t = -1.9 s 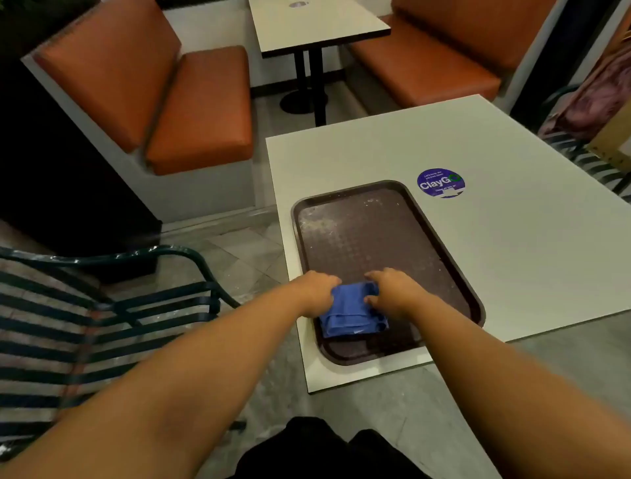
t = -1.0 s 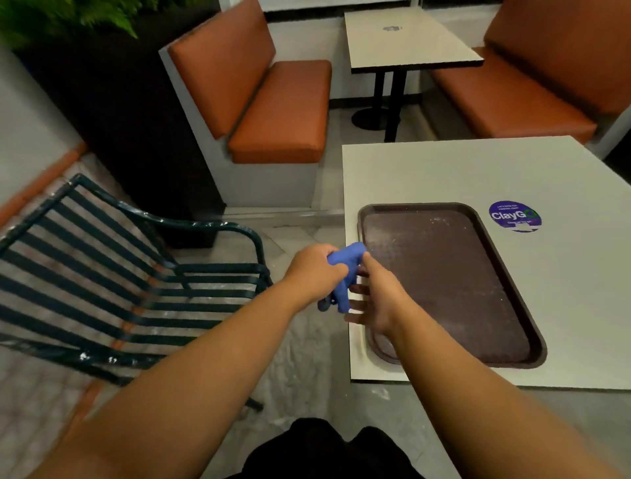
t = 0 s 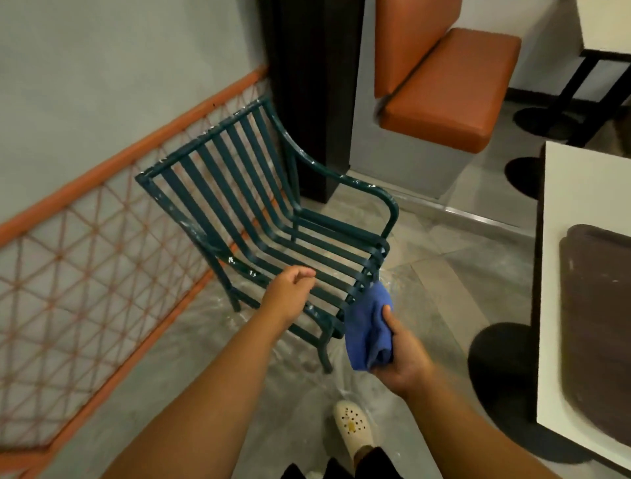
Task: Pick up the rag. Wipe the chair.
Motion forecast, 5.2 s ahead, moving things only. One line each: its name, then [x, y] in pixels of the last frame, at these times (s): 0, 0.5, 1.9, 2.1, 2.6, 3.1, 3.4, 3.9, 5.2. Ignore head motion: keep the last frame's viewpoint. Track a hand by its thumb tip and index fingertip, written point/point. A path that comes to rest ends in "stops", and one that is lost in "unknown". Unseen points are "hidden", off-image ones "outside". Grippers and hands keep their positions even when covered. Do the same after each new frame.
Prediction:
blue rag: [368, 328] [328, 311] [330, 314] [330, 329] [328, 339] [325, 344] [330, 333] [314, 292] [290, 289]
left hand: [309, 279]/[318, 274] [304, 313]/[298, 307] [320, 319]/[316, 318] [321, 322]/[318, 319] [322, 322]/[318, 321] [322, 321]/[318, 320] [321, 322]/[318, 320] [299, 323]/[299, 315] [278, 320]/[276, 312]
right hand: [424, 316]/[387, 316] [320, 320]/[330, 304] [331, 318]/[332, 307] [337, 322]/[328, 316] [333, 335]/[323, 339] [330, 331]/[318, 329] [336, 329]/[328, 318] [310, 306]/[312, 285] [291, 315]/[280, 291]

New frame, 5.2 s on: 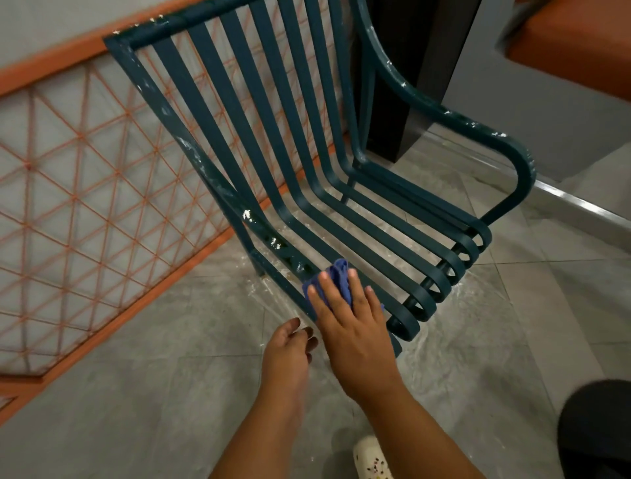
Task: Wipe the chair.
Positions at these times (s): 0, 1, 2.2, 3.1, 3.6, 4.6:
blue rag: [333, 284] [351, 305] [299, 261] [318, 278] [259, 227] [270, 236]
left hand: [303, 331]/[304, 315] [323, 290]/[313, 287] [269, 283]/[266, 271] [274, 276]/[267, 264] [261, 280]/[262, 266] [252, 253]/[253, 242]
right hand: [327, 327]/[315, 284] [326, 272]/[316, 301] [305, 301]/[283, 268] [298, 252]/[297, 271] [252, 254]/[246, 217] [271, 275]/[254, 234]

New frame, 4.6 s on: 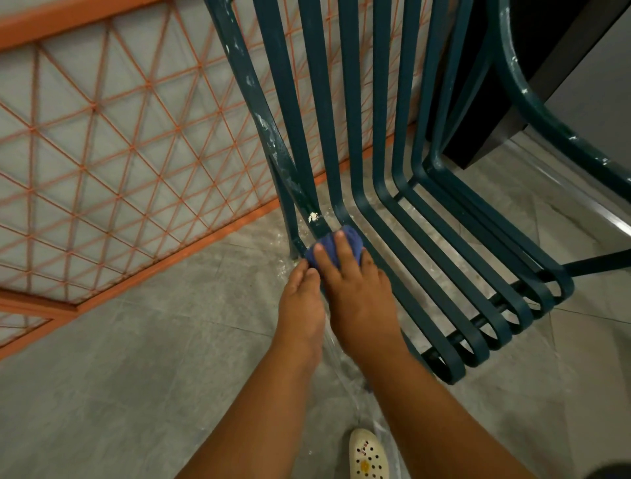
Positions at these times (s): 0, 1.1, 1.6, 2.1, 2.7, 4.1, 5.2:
blue rag: [336, 250] [350, 271] [357, 268] [305, 206] [316, 217] [325, 240] [309, 205]
left hand: [316, 269]/[316, 252] [316, 259]/[310, 247] [310, 256]/[306, 244] [300, 250]/[291, 239] [286, 242]/[284, 231] [298, 231]/[298, 222] [289, 241]/[289, 231]
right hand: [327, 293]/[320, 244] [353, 249]/[343, 255] [342, 244]/[335, 255] [305, 218]/[312, 180] [306, 264]/[298, 210] [320, 292]/[301, 245] [308, 219]/[313, 188]

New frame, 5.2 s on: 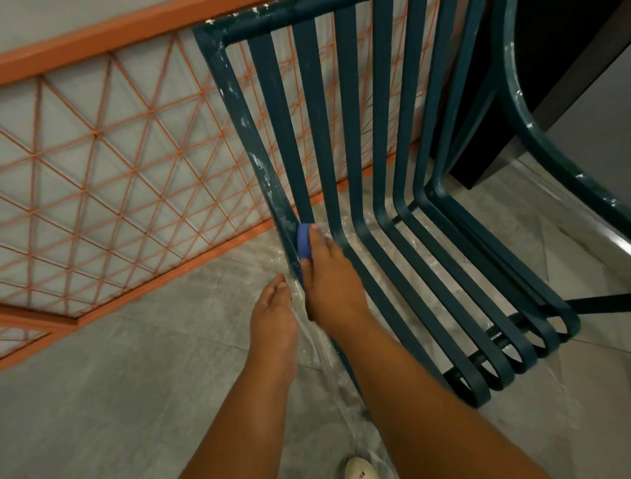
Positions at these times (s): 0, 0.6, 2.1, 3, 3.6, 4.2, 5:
blue rag: [306, 244] [336, 311] [276, 198] [309, 254] [294, 227] [257, 140] [296, 198]
left hand: [283, 283]/[284, 270] [323, 274]/[313, 282] [242, 214]/[245, 202] [255, 217]/[257, 205] [249, 219]/[251, 208] [246, 198]/[253, 192] [244, 194]/[249, 184]
right hand: [303, 259]/[310, 226] [326, 325]/[350, 285] [269, 237]/[265, 190] [303, 219]/[293, 231] [293, 189]/[277, 201] [250, 169]/[252, 124] [307, 173]/[310, 161]

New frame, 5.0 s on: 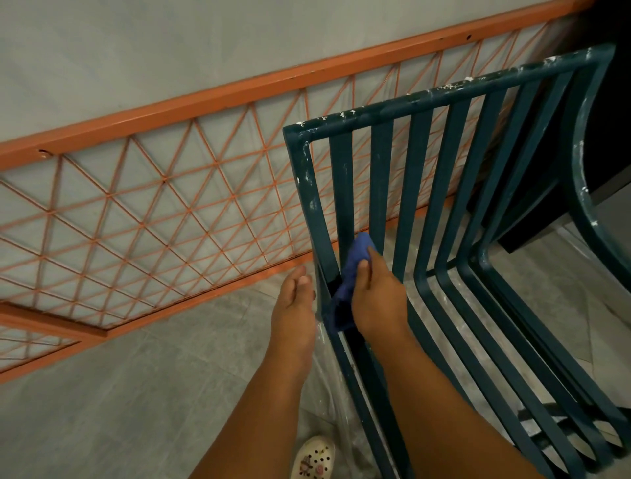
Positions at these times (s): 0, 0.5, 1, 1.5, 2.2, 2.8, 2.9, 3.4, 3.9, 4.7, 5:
blue rag: [350, 279] [341, 307] [322, 248] [321, 255] [319, 179] [337, 219] [309, 190] [333, 245] [303, 181] [303, 191] [295, 115]
left hand: [304, 275]/[307, 261] [320, 271]/[332, 262] [283, 277]/[288, 265] [267, 281]/[271, 275] [288, 223]/[303, 212] [286, 204]/[307, 192] [285, 202]/[311, 196] [272, 201]/[301, 197] [270, 194]/[310, 192] [278, 184]/[311, 184] [290, 198]/[302, 193]
right hand: [366, 259]/[368, 242] [350, 261]/[339, 282] [302, 297]/[301, 247] [308, 296]/[303, 265] [307, 207]/[320, 168] [331, 226]/[350, 193] [298, 223]/[308, 182] [331, 267]/[336, 230] [306, 226]/[300, 177] [314, 236]/[300, 186] [284, 157]/[265, 123]

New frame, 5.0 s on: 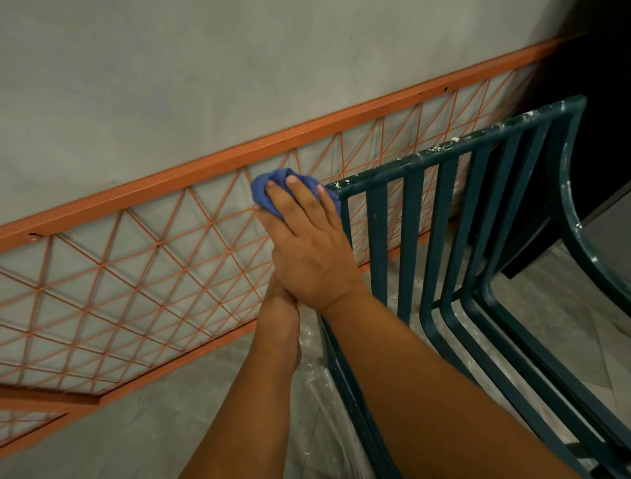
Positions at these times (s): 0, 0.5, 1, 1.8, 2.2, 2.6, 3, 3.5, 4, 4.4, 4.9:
blue rag: [290, 192] [292, 211] [293, 195] [315, 267] [341, 349] [332, 208] [306, 187] [317, 242] [303, 197] [368, 164] [377, 161]
left hand: [290, 268]/[301, 259] [313, 279]/[303, 256] [297, 292]/[288, 270] [272, 271]/[274, 253] [294, 239]/[284, 219] [292, 225]/[280, 202] [305, 234]/[295, 219] [303, 226]/[298, 211] [296, 237]/[292, 219] [287, 205]/[277, 181] [294, 193]/[294, 186]
right hand: [282, 233]/[260, 202] [257, 207]/[267, 203] [286, 225]/[283, 221] [313, 310]/[296, 299] [331, 383]/[327, 339] [327, 235]/[326, 199] [322, 193]/[309, 174] [279, 186]/[293, 200] [302, 231]/[277, 200] [362, 175]/[371, 138] [363, 171]/[351, 154]

